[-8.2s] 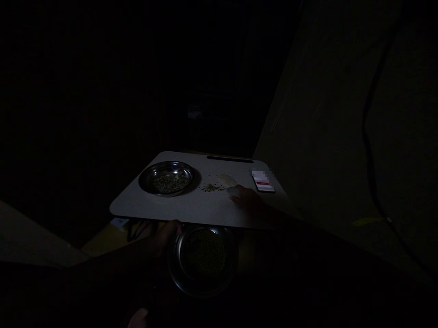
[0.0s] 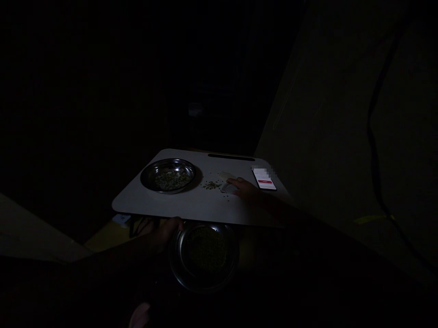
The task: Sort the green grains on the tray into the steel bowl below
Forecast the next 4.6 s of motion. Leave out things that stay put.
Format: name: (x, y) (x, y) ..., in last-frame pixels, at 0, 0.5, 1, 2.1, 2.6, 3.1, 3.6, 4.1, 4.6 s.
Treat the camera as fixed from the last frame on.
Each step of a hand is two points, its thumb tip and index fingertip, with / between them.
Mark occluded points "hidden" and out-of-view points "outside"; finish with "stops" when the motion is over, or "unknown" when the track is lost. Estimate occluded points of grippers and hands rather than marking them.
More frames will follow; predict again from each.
small pale scraper card: (228, 187) (230, 188) (229, 188) (230, 189) (225, 194) (205, 213) (227, 195) (227, 195) (231, 194)
right hand: (234, 193)/(227, 180) (233, 193)/(228, 181) (232, 195)/(227, 181) (233, 195)/(229, 182) (227, 199)/(222, 185) (210, 219)/(203, 201) (230, 202)/(228, 189) (227, 201)/(229, 188) (230, 198)/(235, 189)

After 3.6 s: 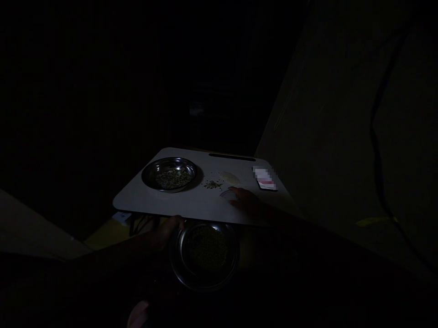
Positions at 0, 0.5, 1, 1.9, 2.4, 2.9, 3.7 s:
right hand: (231, 202)/(229, 188) (228, 201)/(229, 188) (230, 198)/(236, 189) (228, 196)/(230, 184) stops

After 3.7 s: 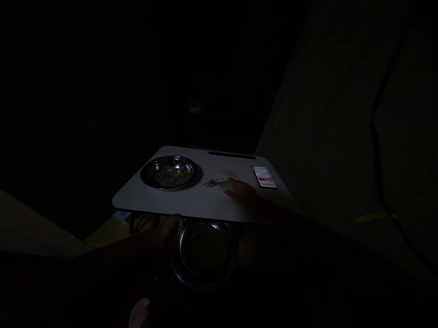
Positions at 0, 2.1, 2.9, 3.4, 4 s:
small pale scraper card: (227, 186) (231, 185) (232, 176) (233, 183) (230, 176)
right hand: (226, 191)/(229, 179) (229, 189)/(235, 184) (236, 181)/(233, 170) (235, 187)/(235, 176) (233, 181)/(233, 170)

